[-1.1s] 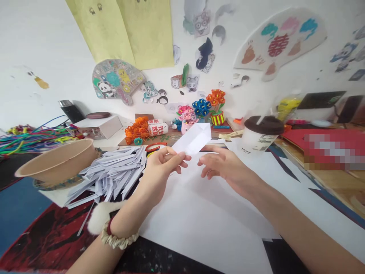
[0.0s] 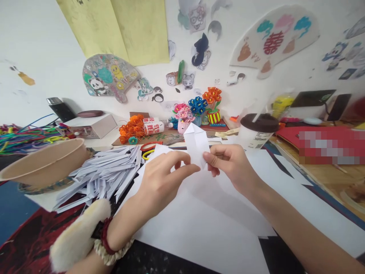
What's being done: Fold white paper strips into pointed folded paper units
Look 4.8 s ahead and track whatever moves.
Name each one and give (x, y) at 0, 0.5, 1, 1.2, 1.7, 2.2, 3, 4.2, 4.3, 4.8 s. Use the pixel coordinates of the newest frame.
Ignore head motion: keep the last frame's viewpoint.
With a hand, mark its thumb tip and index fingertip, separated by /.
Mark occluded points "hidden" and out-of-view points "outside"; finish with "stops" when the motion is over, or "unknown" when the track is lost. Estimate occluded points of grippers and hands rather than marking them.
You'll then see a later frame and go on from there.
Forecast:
pointed folded white paper: (197, 147) (195, 141) (197, 141) (199, 144) (200, 143) (200, 144) (199, 149) (204, 142) stops
left hand: (186, 167)/(198, 170) (188, 160)/(188, 155) (190, 156)/(190, 160) (190, 156)/(191, 161) (192, 158)/(189, 163) (195, 160)/(187, 171) (189, 158)/(187, 168) (200, 164)/(195, 173) (199, 164)/(196, 174) (195, 162)/(192, 174)
right hand: (199, 156)/(210, 168) (198, 154)/(197, 163) (194, 161)/(189, 156) (194, 162)/(188, 157) (194, 160)/(192, 160) (195, 162)/(196, 167) (195, 166)/(195, 167) (199, 160)/(201, 163) (200, 160)/(202, 164) (198, 162)/(200, 166)

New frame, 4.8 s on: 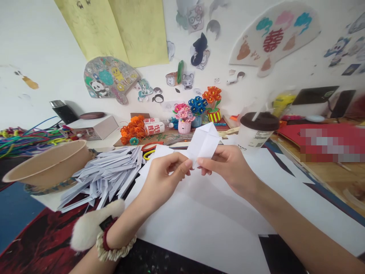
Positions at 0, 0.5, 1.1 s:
pointed folded white paper: (203, 144) (198, 149) (191, 166)
left hand: (194, 162)/(192, 173) (186, 157)/(184, 169) (186, 172)/(182, 174)
right hand: (197, 161)/(199, 165) (192, 162)/(193, 167) (199, 169)/(204, 171)

